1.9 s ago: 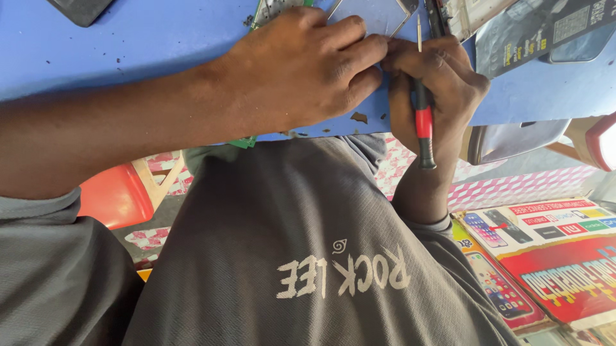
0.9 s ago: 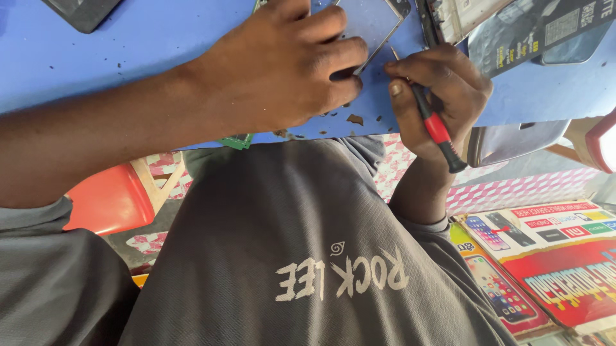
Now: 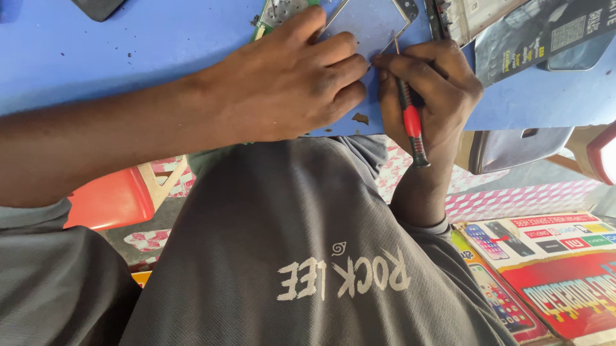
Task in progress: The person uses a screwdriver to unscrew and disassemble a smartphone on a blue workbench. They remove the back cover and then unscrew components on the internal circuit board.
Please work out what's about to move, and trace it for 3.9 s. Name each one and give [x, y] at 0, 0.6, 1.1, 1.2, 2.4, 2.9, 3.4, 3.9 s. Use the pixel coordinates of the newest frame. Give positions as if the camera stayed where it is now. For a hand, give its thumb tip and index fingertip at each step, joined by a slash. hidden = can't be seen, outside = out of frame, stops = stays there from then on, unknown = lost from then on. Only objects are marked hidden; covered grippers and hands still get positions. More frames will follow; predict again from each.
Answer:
red and black screwdriver: [411, 115] [417, 144] [428, 137] [433, 132] [431, 135] [428, 137] stops
left hand: [337, 101]/[333, 81] [329, 101]/[330, 83] [329, 111]/[325, 84] [332, 110]/[329, 82] [341, 104]/[324, 86] [339, 104]/[323, 88] [338, 106]/[325, 84] [341, 109]/[331, 86]
right hand: [386, 71]/[383, 58] [380, 97]/[387, 85] [378, 104]/[382, 94] [382, 101]/[386, 90] [382, 110]/[384, 99] [377, 114]/[380, 103] [366, 114]/[374, 109] [370, 110]/[376, 105]

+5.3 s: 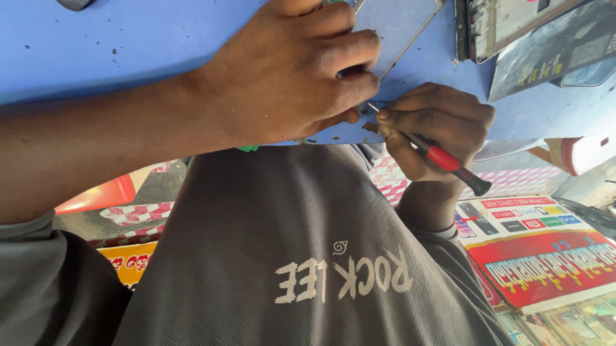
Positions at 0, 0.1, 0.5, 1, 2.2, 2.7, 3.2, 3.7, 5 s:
red and black screwdriver: [436, 154] [436, 155] [439, 149] [438, 152] [438, 150] [437, 152] [435, 151] [429, 144] [444, 129]
phone front glass panel: [393, 27] [391, 27] [390, 25] [390, 22] [386, 25] [385, 21] [385, 19] [379, 24] [379, 17]
left hand: [355, 119]/[347, 90] [356, 120]/[350, 90] [353, 124]/[349, 96] [352, 125]/[352, 94] [355, 122]/[356, 93] [353, 118]/[342, 96] [357, 114]/[349, 93] [347, 125]/[347, 97] [357, 112]/[365, 85]
right hand: [377, 118]/[389, 117] [378, 116]/[389, 114] [386, 110]/[393, 109] [383, 115]/[392, 113] [393, 99]/[400, 101] [385, 112]/[391, 108] [384, 107]/[392, 109] [381, 101]/[393, 94] [416, 79]/[431, 59]

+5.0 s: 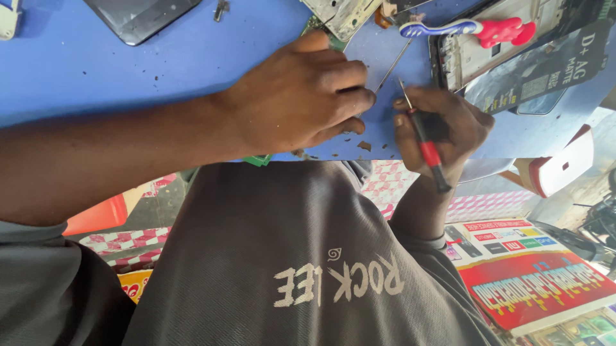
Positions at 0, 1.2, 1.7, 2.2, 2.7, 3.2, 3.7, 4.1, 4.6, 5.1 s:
red and black screwdriver: [427, 147] [407, 90] [412, 118] [420, 206] [452, 142] outside [522, 169] [519, 165] [464, 112] [420, 144]
phone front glass panel: [373, 58] [365, 65] [357, 103] [378, 139] [393, 94] outside outside stops
green circuit board: [257, 160] [257, 160] [257, 160] [257, 160] [257, 160] [257, 160] [257, 160] [334, 80] [268, 104] [258, 109]
left hand: [355, 132]/[361, 110] [328, 96]/[366, 96] [334, 157]/[367, 121] [341, 186]/[362, 147] [363, 52]/[371, 42] [347, 55]/[375, 56] [338, 110]/[385, 116] [327, 147]/[343, 138] [208, 128]/[220, 111] [240, 129]/[209, 74]
right hand: [402, 106]/[414, 90] [348, 106]/[401, 52] [361, 135]/[411, 79] [396, 177]/[406, 177] [420, 118]/[440, 125] outside [530, 131]/[532, 145] [518, 119]/[544, 120] [435, 78]/[457, 72] [389, 109]/[402, 105]

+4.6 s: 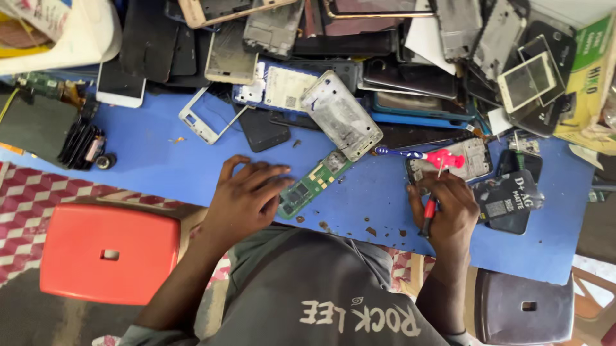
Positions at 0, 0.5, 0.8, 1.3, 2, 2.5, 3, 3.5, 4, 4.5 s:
red and black screwdriver: [430, 207] [403, 223] [416, 224] [417, 242] [450, 261] [445, 259] [446, 265] [449, 270] [455, 268] [352, 255]
green circuit board: [310, 186] [304, 182] [310, 185] [333, 199] [273, 183] [265, 210] [190, 252] [336, 224] [356, 209] [356, 197]
left hand: [275, 194]/[285, 184] [293, 192]/[287, 162] [302, 215]/[302, 183] [306, 236]/[320, 216] [239, 202]/[232, 187] [217, 232]/[210, 225] [119, 234]/[129, 227] [311, 236]/[314, 218] [325, 220]/[337, 201] [317, 219]/[342, 185]
right hand: [409, 186]/[419, 182] [382, 200]/[388, 196] [396, 201]/[403, 197] [397, 215]/[405, 212] [437, 226]/[449, 230] [432, 226]/[444, 227] [448, 236]/[453, 243] [454, 241]/[455, 242] [455, 241]/[467, 240] [348, 242]/[353, 235]

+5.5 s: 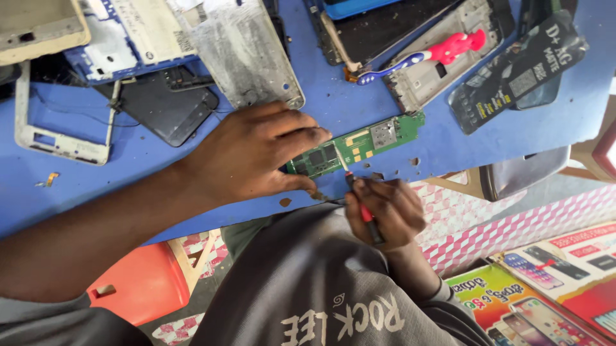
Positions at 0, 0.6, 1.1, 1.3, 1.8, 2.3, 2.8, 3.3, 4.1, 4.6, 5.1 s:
red and black screwdriver: [363, 207] [390, 197] [410, 191] [405, 198] [382, 202] [435, 150] [416, 107] [401, 99] [406, 102] [413, 103] [425, 107]
left hand: [311, 197]/[323, 136] [317, 181]/[320, 137] [315, 153]/[304, 140] [315, 149]/[320, 124] [321, 186]/[320, 144] [312, 188]/[312, 153] [311, 193]/[311, 153] [309, 186]/[308, 151] [309, 183]/[309, 150] [305, 190]/[314, 135] [302, 189]/[316, 132]
right hand: [362, 185]/[370, 182] [392, 166]/[397, 178] [398, 169]/[408, 168] [392, 177]/[402, 177] [372, 181]/[379, 180] [411, 143]/[408, 132] [402, 127]/[387, 115] [378, 124]/[374, 114] [383, 124]/[377, 117] [380, 135]/[373, 122] [390, 133]/[383, 126]

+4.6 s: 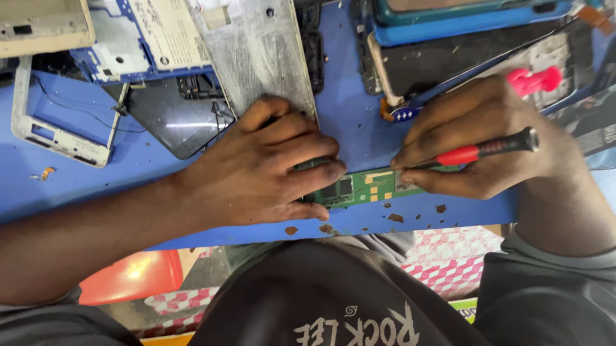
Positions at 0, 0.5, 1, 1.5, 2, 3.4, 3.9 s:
red and black screwdriver: [456, 157] [469, 162] [471, 156] [465, 166] [484, 164] [476, 167] [465, 168]
left hand: [315, 225]/[335, 169] [311, 223]/[338, 167] [314, 222]/[353, 151] [314, 220]/[352, 148] [315, 217]/[337, 153] [313, 224]/[354, 150] [315, 223]/[352, 148]
right hand: [410, 182]/[404, 168] [422, 181]/[416, 173] [421, 175]/[415, 165] [421, 183]/[413, 177] [423, 176]/[423, 171] [423, 183]/[421, 175] [431, 187]/[422, 174]

